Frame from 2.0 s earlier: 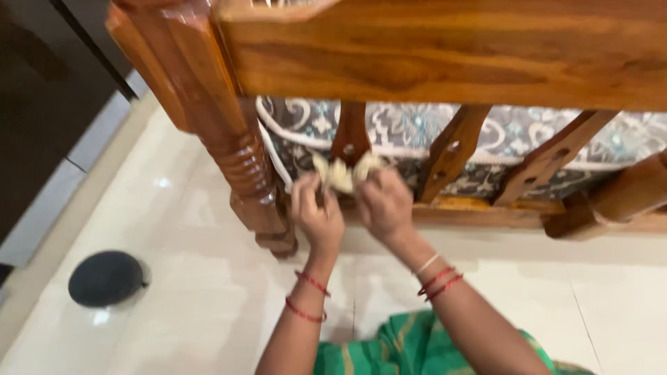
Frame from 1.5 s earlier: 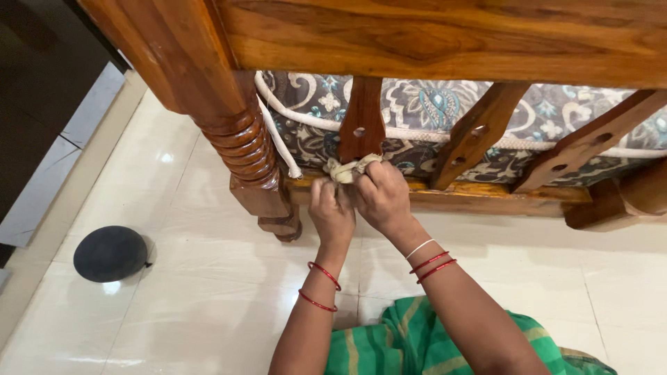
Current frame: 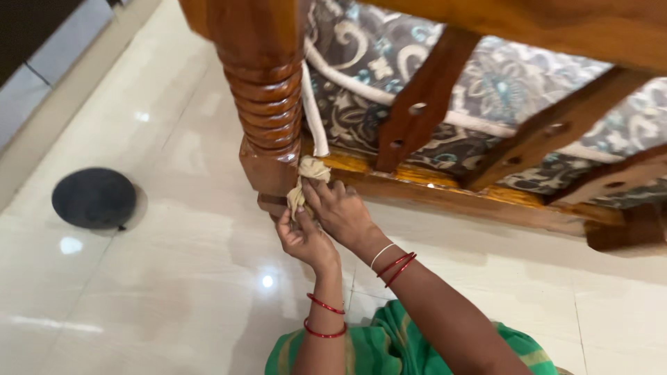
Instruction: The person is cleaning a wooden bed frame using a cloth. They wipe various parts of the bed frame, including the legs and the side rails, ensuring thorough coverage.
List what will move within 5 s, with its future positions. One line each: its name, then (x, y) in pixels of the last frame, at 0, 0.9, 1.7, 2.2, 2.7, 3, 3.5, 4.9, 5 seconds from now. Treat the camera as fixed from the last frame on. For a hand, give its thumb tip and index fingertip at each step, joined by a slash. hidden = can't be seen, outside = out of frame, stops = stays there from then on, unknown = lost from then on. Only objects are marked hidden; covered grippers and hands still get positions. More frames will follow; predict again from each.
beige cleaning cloth: (307, 179) (427, 206) (365, 185) (472, 207) (444, 209) (443, 209) (445, 210) (410, 204) (454, 207)
left hand: (299, 209)/(292, 205) (400, 213)/(392, 205) (361, 206)/(359, 196) (471, 238)/(462, 210) (445, 227)/(437, 204) (439, 227)/(433, 203) (441, 226)/(435, 202) (403, 215)/(400, 209) (444, 220)/(441, 212)
right hand: (316, 206)/(306, 179) (445, 225)/(453, 226) (363, 203)/(367, 192) (487, 208)/(487, 207) (455, 181)/(463, 201) (465, 184)/(466, 203) (463, 186)/(465, 199) (421, 215)/(424, 203) (464, 218)/(470, 210)

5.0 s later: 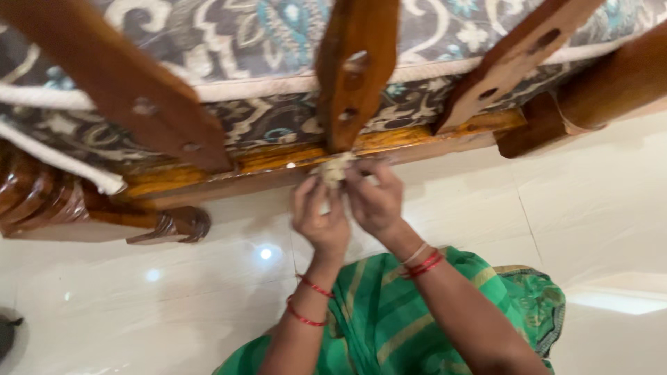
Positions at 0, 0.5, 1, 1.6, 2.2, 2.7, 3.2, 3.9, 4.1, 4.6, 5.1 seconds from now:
beige cleaning cloth: (336, 169) (497, 139) (462, 152) (387, 167) (248, 194) (193, 259) (158, 288) (178, 221) (163, 212) (192, 207) (179, 201)
left hand: (333, 185)/(325, 178) (486, 172)/(485, 142) (458, 178)/(449, 157) (373, 197)/(360, 170) (248, 217)/(220, 200) (156, 267)/(166, 258) (83, 306)/(99, 291) (116, 254)/(109, 257) (129, 226)/(106, 217) (158, 214)/(145, 201) (144, 199)/(144, 192)
right hand: (348, 179)/(347, 170) (494, 151)/(506, 139) (463, 159)/(470, 158) (385, 174)/(394, 168) (258, 199)/(256, 178) (208, 253)/(211, 241) (223, 238)/(220, 231) (240, 195)/(237, 180) (209, 195)/(216, 176) (211, 186)/(205, 173) (206, 181)/(203, 166)

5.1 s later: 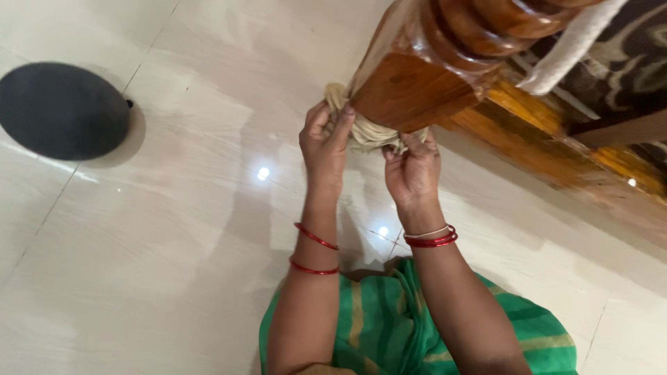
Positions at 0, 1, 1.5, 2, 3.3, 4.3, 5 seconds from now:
beige cleaning cloth: (368, 130) (372, 138) (373, 141) (367, 140) (342, 136) (314, 136) (413, 153)
left hand: (349, 106)/(345, 96) (346, 117)/(348, 112) (343, 118)/(341, 116) (331, 100)/(335, 112) (317, 136)/(327, 134) (311, 142)/(314, 132) (421, 173)/(420, 168)
right hand: (406, 129)/(414, 112) (431, 115)/(428, 107) (424, 107)/(428, 99) (406, 141)/(402, 144) (344, 170)/(339, 154) (345, 173)/(319, 149) (407, 180)/(414, 162)

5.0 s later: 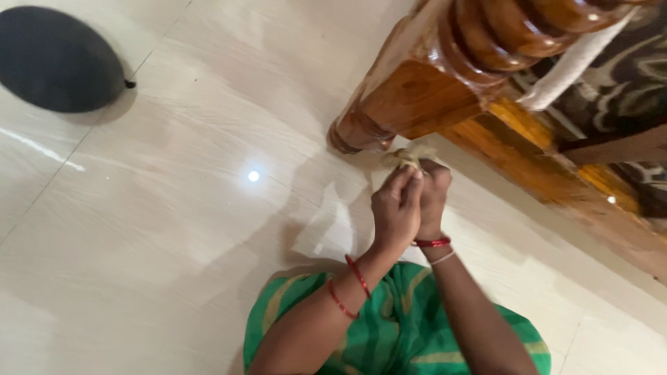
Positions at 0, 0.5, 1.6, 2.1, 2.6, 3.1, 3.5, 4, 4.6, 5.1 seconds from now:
beige cleaning cloth: (411, 158) (383, 153) (372, 164) (363, 163) (368, 171) (333, 112) (325, 105) (353, 82) (340, 85) (420, 138)
left hand: (417, 177)/(417, 173) (352, 163)/(349, 154) (343, 161)/(353, 157) (332, 155)/(343, 149) (323, 167)/(349, 164) (332, 143)/(330, 128) (314, 113)/(310, 100) (342, 190)/(325, 106) (369, 148)/(330, 93) (433, 220)/(418, 147)
right hand: (403, 184)/(411, 167) (422, 144)/(408, 119) (403, 160)/(388, 145) (411, 137)/(392, 120) (363, 194)/(373, 186) (344, 160)/(329, 127) (332, 134)/(327, 102) (364, 148)/(362, 123) (359, 150)/(335, 109) (433, 179)/(435, 164)

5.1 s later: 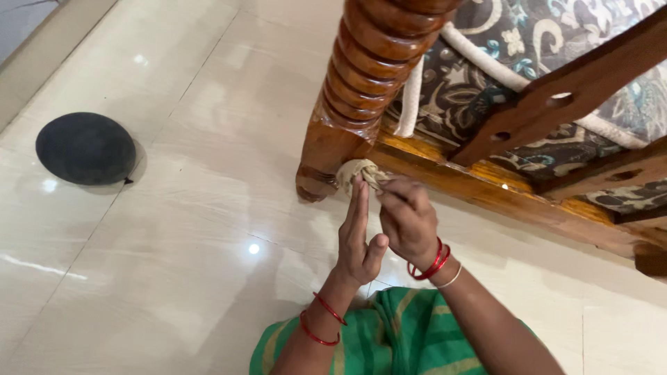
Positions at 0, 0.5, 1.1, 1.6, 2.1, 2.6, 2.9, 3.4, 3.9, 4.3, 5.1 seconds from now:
beige cleaning cloth: (360, 174) (360, 139) (320, 105) (308, 78) (323, 124) (352, 185) (364, 153) (349, 146) (354, 142) (367, 136) (339, 124)
left hand: (383, 236)/(361, 181) (356, 163)/(348, 137) (317, 141)/(308, 112) (283, 106)/(293, 93) (339, 154)/(333, 143) (324, 171)/(326, 166) (314, 153)/(313, 139) (302, 81)/(311, 61) (300, 78)/(307, 65) (320, 67)/(325, 56) (294, 40)/(294, 35)
right hand: (380, 204)/(377, 192) (377, 143)/(379, 135) (329, 144)/(327, 123) (292, 121)/(312, 115) (354, 170)/(347, 148) (377, 192)/(367, 166) (407, 120)/(409, 110) (388, 123)/(395, 118) (400, 113)/(407, 106) (421, 92)/(431, 95) (388, 96)/(404, 96)

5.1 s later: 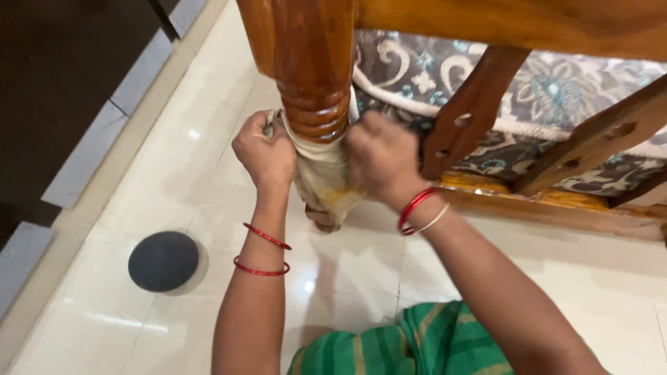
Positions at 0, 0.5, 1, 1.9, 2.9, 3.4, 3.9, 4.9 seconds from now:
beige cleaning cloth: (321, 175) (330, 169) (328, 160) (339, 158) (308, 159) (332, 151) (315, 142) (298, 39)
left hand: (276, 119)/(276, 115) (276, 143)/(279, 134) (279, 103)/(278, 100) (265, 120)/(265, 111) (253, 88)/(253, 102) (267, 76)/(268, 68) (253, 67)/(251, 70) (361, 119)/(264, 57)
right hand: (351, 147)/(360, 146) (360, 130)/(365, 126) (362, 120)/(371, 118) (383, 112)/(391, 112) (336, 141)/(342, 140) (379, 78)/(387, 73) (349, 117)/(358, 115) (305, 113)/(269, 62)

